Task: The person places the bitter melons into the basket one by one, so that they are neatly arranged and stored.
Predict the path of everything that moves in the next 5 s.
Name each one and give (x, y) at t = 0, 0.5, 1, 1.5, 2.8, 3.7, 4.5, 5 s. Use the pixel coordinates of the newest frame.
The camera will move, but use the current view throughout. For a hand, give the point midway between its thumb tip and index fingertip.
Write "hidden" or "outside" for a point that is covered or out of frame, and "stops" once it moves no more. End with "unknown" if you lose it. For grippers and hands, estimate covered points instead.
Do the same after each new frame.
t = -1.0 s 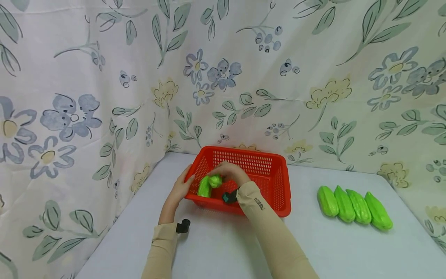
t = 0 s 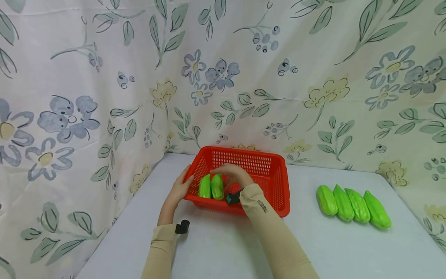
right hand: (212, 173) (215, 172) (215, 169) (216, 163) (244, 160) (276, 161) (305, 172) (317, 175)

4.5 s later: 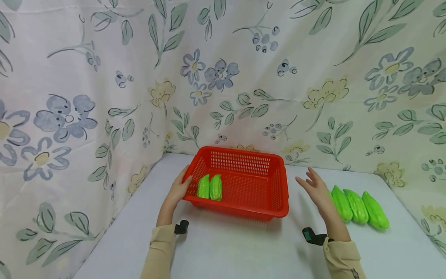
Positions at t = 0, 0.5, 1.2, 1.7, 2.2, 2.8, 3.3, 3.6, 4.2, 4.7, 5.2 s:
right hand: (304, 173) (316, 176) (328, 182) unknown

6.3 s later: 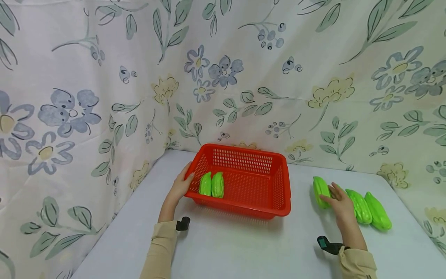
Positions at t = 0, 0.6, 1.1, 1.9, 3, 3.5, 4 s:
green bitter melon: (321, 192) (321, 184) (316, 180) (309, 173) hidden (278, 163) (266, 162)
right hand: (329, 189) (327, 180) unknown

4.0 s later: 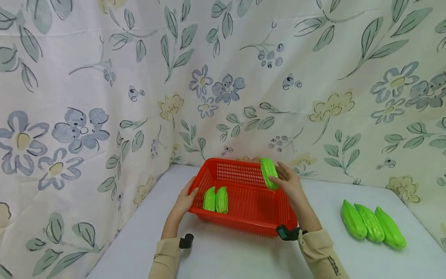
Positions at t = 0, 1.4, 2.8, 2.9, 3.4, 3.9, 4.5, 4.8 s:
green bitter melon: (270, 174) (243, 170) (229, 180) (228, 182) (228, 188) (232, 193) (235, 201) (235, 201)
right hand: (275, 169) (247, 165) (231, 174) (231, 175) (228, 182) (230, 184) (232, 188) (234, 187)

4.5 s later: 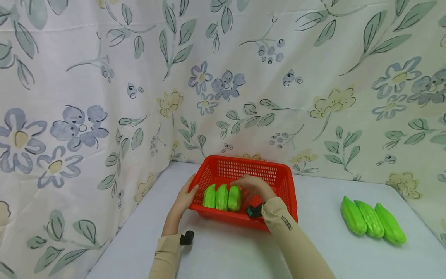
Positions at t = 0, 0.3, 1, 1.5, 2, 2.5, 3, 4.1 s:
right hand: (233, 186) (234, 184) (242, 175) (252, 170) (263, 168) (278, 167) (296, 169) (331, 182)

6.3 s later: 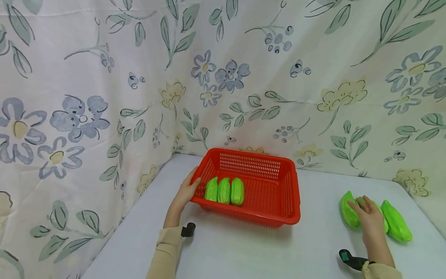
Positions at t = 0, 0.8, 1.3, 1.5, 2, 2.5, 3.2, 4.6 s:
green bitter melon: (349, 210) (350, 210) (345, 205) (343, 202) (335, 194) (324, 186) (307, 172) (270, 164)

